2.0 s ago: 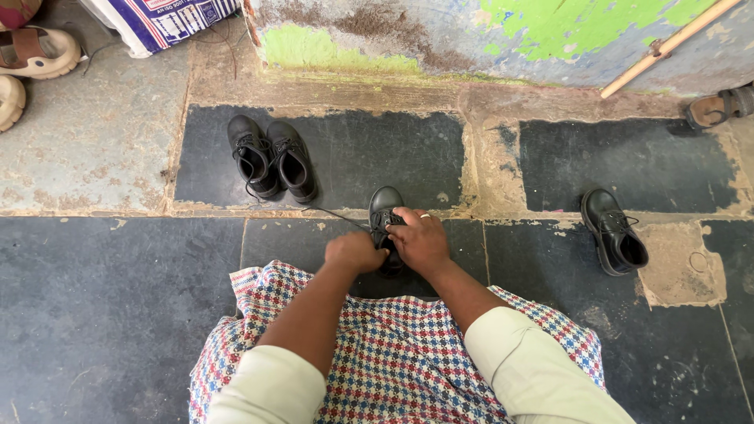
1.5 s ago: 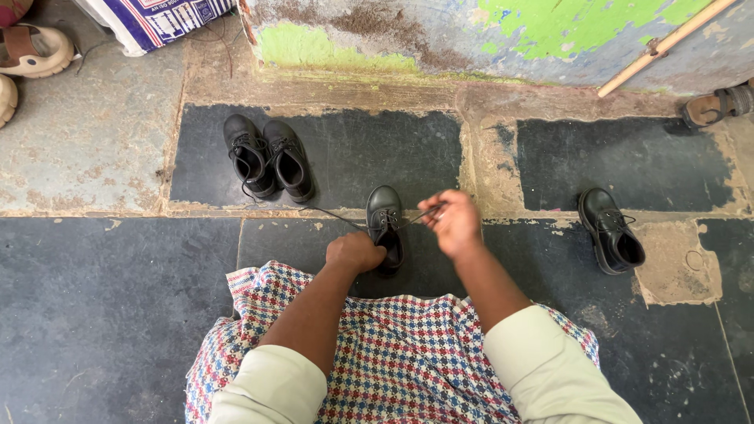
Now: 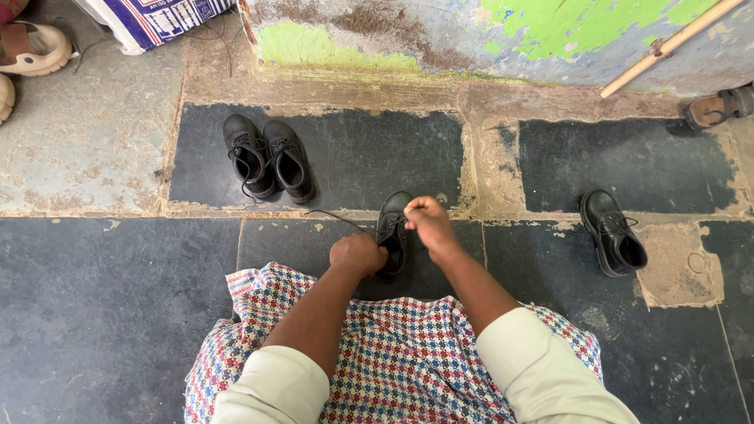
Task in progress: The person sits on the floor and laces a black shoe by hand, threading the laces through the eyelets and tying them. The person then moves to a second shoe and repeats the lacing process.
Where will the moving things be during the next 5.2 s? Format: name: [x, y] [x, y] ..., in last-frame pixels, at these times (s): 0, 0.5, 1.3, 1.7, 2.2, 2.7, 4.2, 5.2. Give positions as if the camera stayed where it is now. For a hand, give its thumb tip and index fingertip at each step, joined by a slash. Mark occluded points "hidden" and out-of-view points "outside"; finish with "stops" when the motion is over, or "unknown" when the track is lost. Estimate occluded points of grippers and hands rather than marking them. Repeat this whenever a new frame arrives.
black shoelace: [395, 221] [413, 212] [409, 210] [419, 203] [476, 178] [494, 182] [429, 191] [427, 197]
left hand: [383, 248]/[367, 254] [381, 249]/[370, 271] [383, 246]/[375, 271] [381, 246]/[374, 270] [379, 246]/[373, 267] [383, 247]/[369, 249] [372, 244]/[367, 244] [367, 248]/[363, 247]
right hand: [406, 210]/[407, 207] [471, 170]/[474, 162] [411, 215]/[410, 221] [447, 174]/[453, 194] [550, 159]/[536, 171] [587, 183]/[560, 194] [418, 216]/[423, 205] [439, 210]/[443, 194]

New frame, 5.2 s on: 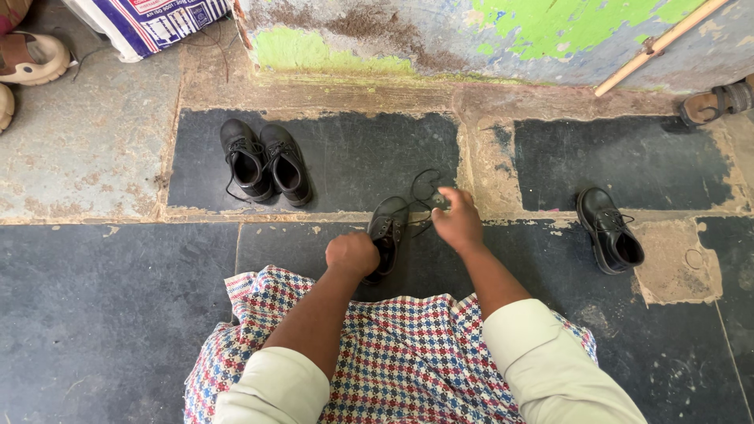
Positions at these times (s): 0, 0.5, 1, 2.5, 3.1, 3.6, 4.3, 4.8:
black shoelace: [424, 198] [420, 206] [423, 217] [423, 225] [414, 238] [436, 233] [412, 244] [407, 246]
left hand: [365, 249]/[361, 248] [370, 252]/[368, 252] [367, 250]/[365, 248] [373, 206]/[372, 203] [400, 214]/[396, 207] [339, 190]/[347, 192] [395, 242]/[384, 240] [393, 243]/[389, 234]
right hand: [436, 210]/[440, 194] [438, 187]/[435, 185] [438, 187]/[433, 185] [470, 202]/[474, 193] [408, 219]/[402, 211] [467, 187]/[463, 189] [404, 227]/[403, 226] [403, 222]/[402, 220]

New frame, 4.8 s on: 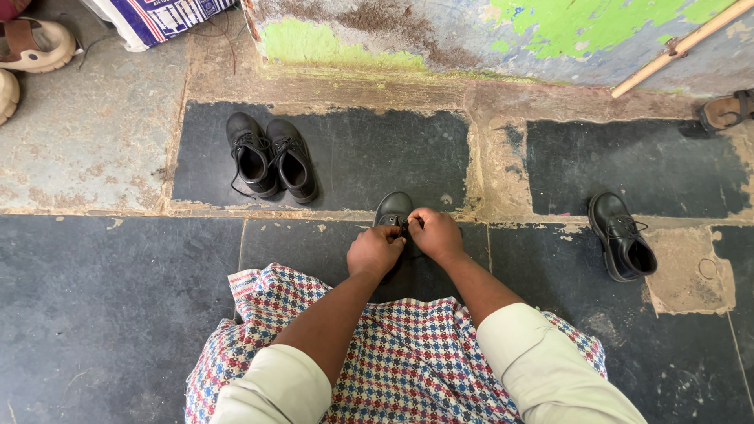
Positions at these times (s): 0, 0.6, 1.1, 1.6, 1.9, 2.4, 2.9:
black leather shoe: [392, 228] [395, 223] [406, 216] [393, 217] [407, 178] [395, 189] [402, 225]
black shoelace: [415, 245] [428, 244] [445, 233] [444, 233] [444, 232] [445, 234] [436, 233]
left hand: [402, 241]/[397, 232] [399, 231]/[391, 227] [385, 220]/[381, 218] [374, 220]/[372, 217] [384, 194]/[386, 187] [369, 199]/[373, 195] [398, 230]/[397, 224]
right hand: [411, 221]/[411, 218] [427, 205]/[423, 204] [474, 186]/[471, 184] [475, 184]/[473, 183] [475, 184]/[473, 182] [473, 187]/[472, 185] [444, 194]/[441, 194]

